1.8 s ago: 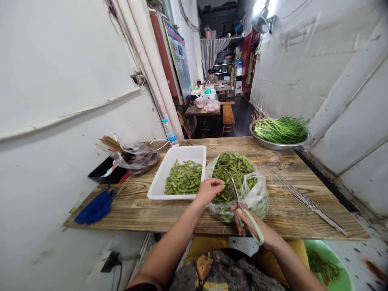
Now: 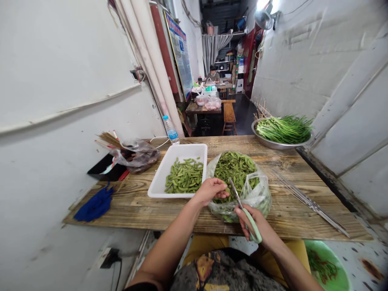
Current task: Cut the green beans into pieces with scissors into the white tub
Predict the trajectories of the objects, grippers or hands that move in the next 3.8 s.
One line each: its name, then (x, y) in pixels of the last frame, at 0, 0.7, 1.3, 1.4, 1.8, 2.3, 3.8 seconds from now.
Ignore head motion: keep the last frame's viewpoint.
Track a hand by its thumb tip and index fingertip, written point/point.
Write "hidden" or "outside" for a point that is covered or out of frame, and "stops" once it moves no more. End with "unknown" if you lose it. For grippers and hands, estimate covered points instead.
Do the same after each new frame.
left hand: (229, 185)/(225, 187) (231, 186)/(225, 188) (219, 189)/(222, 196) (219, 189)/(221, 195) (229, 191)/(228, 190) (230, 192)/(231, 192) (197, 171)/(197, 167)

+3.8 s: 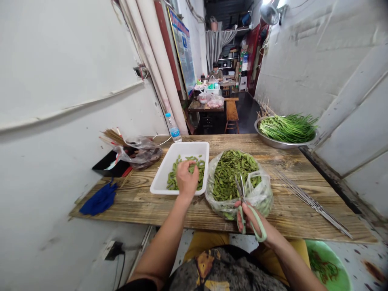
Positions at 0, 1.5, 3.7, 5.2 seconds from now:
scissors with pale green handles: (246, 205) (243, 205) (290, 209) (298, 216)
left hand: (199, 169)/(199, 164) (231, 187)/(232, 188) unknown
right hand: (241, 203)/(236, 208) (238, 201)/(236, 212) (280, 204)/(271, 206) (290, 210)/(287, 212)

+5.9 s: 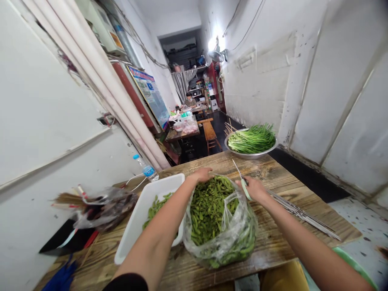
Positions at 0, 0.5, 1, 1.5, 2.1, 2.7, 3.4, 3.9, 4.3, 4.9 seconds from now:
scissors with pale green handles: (243, 181) (232, 180) (238, 178) (236, 181) (236, 177) (236, 180) (242, 180) (249, 198) (242, 198) (237, 191)
clear plastic bag of green beans: (219, 220) (221, 218) (223, 217) (223, 217) (222, 221) (222, 223) (220, 224) (214, 217) (213, 218) (207, 214)
left hand: (212, 176)/(212, 171) (208, 178)/(205, 183) (209, 171)/(212, 176) (209, 172)/(212, 177) (204, 177)/(206, 182) (209, 182)/(211, 180) (207, 183)/(212, 178) (248, 253)/(257, 235) (240, 252)/(233, 219) (240, 239)/(237, 218)
right hand: (237, 180)/(240, 181) (232, 185)/(231, 183) (239, 184)/(238, 180) (237, 188)/(234, 180) (237, 184)/(234, 177) (236, 185)/(234, 179) (236, 184)/(238, 179) (242, 201)/(246, 196) (235, 199)/(239, 196) (230, 195)/(235, 192)

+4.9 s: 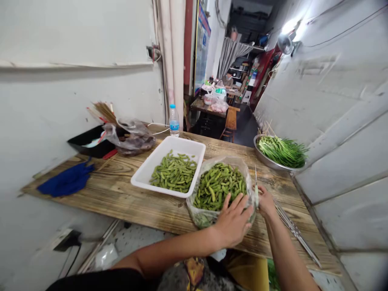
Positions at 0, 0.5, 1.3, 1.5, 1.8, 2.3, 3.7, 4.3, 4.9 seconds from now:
scissors with pale green handles: (256, 189) (268, 208) (268, 223) (266, 228) (261, 233) (239, 248) (239, 228) (238, 231) (244, 232)
clear plastic bag of green beans: (221, 192) (222, 197) (225, 196) (225, 198) (229, 198) stops
left hand: (250, 226)/(252, 210) (254, 229)/(258, 215) (254, 227)/(253, 206) (245, 212)/(245, 200) (225, 199)/(233, 200) (219, 184)/(220, 182) (227, 192)/(222, 193) (231, 207)/(228, 206) (225, 193)/(221, 193)
right hand: (250, 189)/(252, 188) (263, 210)/(267, 204) (257, 220)/(261, 217) (256, 226)/(258, 221) (252, 231)/(252, 225) (241, 243)/(229, 246) (232, 226)/(229, 228) (230, 232)/(228, 226) (244, 228)/(234, 228)

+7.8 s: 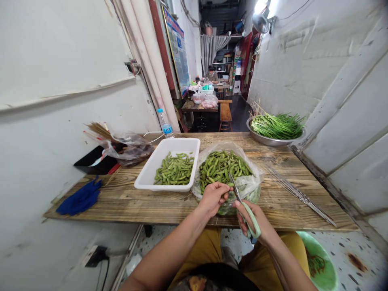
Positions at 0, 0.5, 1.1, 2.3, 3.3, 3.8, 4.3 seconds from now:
left hand: (231, 186)/(226, 188) (223, 172)/(221, 170) (234, 171)/(234, 170) (234, 172)/(229, 176) (215, 184)/(216, 185) (222, 184)/(221, 183) (226, 187)/(224, 186)
right hand: (234, 202)/(236, 212) (242, 204)/(238, 207) (244, 202)/(244, 213) (241, 198)/(234, 204) (243, 206)/(233, 207) (233, 206)/(229, 210) unknown

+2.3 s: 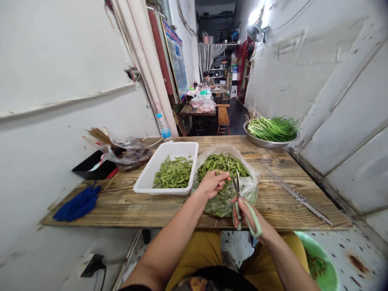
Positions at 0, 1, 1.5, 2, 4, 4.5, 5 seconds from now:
scissors with pale green handles: (241, 202) (242, 209) (237, 208) hidden (235, 211) (233, 213) (237, 208)
left hand: (232, 173)/(227, 178) (213, 186)/(214, 187) (220, 186)/(219, 185) (224, 188)/(222, 188) (218, 189)/(220, 193) (220, 192)/(219, 197) (223, 181)/(218, 182)
right hand: (238, 198)/(232, 205) (241, 206)/(232, 208) (231, 207)/(227, 212) unknown

